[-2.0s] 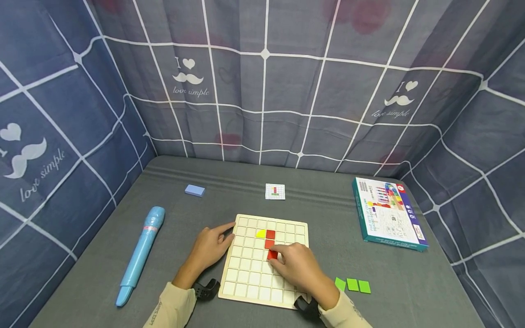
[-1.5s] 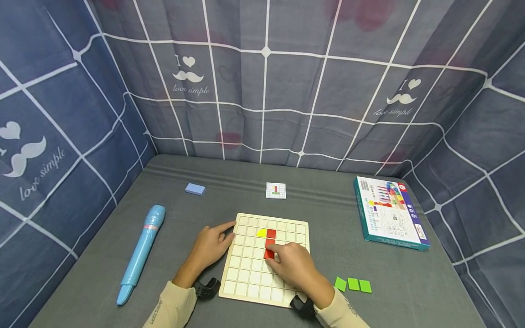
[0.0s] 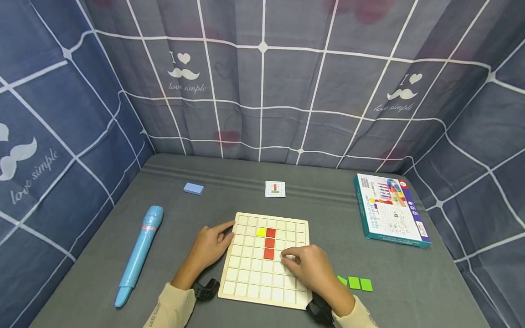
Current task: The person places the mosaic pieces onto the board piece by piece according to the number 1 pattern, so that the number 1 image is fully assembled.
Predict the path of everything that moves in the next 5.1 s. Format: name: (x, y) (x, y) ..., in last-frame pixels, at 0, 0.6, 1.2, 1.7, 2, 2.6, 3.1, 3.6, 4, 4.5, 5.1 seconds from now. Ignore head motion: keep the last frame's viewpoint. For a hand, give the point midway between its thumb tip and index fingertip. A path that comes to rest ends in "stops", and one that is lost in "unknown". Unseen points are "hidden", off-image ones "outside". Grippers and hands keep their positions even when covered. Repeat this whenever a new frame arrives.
green square tile: (342, 281) (342, 281) (341, 282) (340, 280) (330, 279) (320, 277) (304, 276) (294, 270) (284, 267) (272, 266) (262, 266)
right hand: (279, 262) (319, 274) (334, 285) (333, 285) (323, 282) (314, 280) (297, 280) (286, 274) (276, 273) (265, 270) (254, 271)

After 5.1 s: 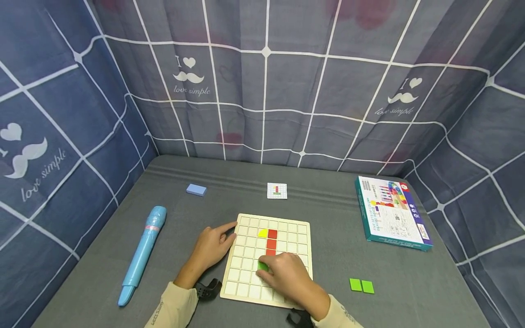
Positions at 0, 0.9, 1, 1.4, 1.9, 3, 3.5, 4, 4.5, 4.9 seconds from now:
green square tile: (355, 285) (355, 285) (355, 285) (355, 285) (355, 285) (355, 285) (359, 285) (356, 282) (342, 281) (330, 276)
right hand: (256, 271) (250, 270) (250, 270) (254, 269) (265, 273) (343, 292) (353, 290) (352, 289) (337, 287) (324, 283)

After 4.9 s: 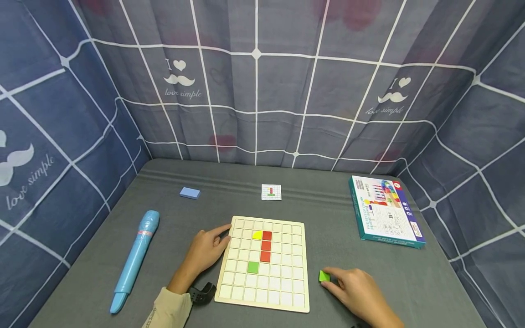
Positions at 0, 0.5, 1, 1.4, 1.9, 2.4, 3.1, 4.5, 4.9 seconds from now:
green square tile: (324, 277) (306, 273) (297, 270) (287, 269) (275, 270) (268, 268) stops
right hand: (319, 283) (301, 279) (292, 277) (282, 275) (271, 275) (262, 273) (260, 272) (323, 284) (341, 296)

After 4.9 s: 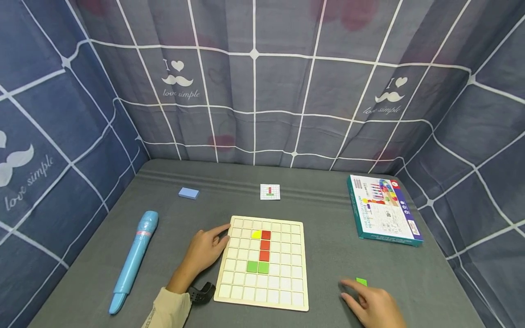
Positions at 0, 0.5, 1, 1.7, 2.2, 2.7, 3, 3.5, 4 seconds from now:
green square tile: (362, 282) (362, 282) (361, 284) (359, 283) (340, 274) (302, 264) (292, 265) (282, 266) (277, 267)
right hand: (340, 294) (365, 298) (363, 292) (357, 290) (336, 280) (297, 270) (288, 271) (277, 272) (273, 273)

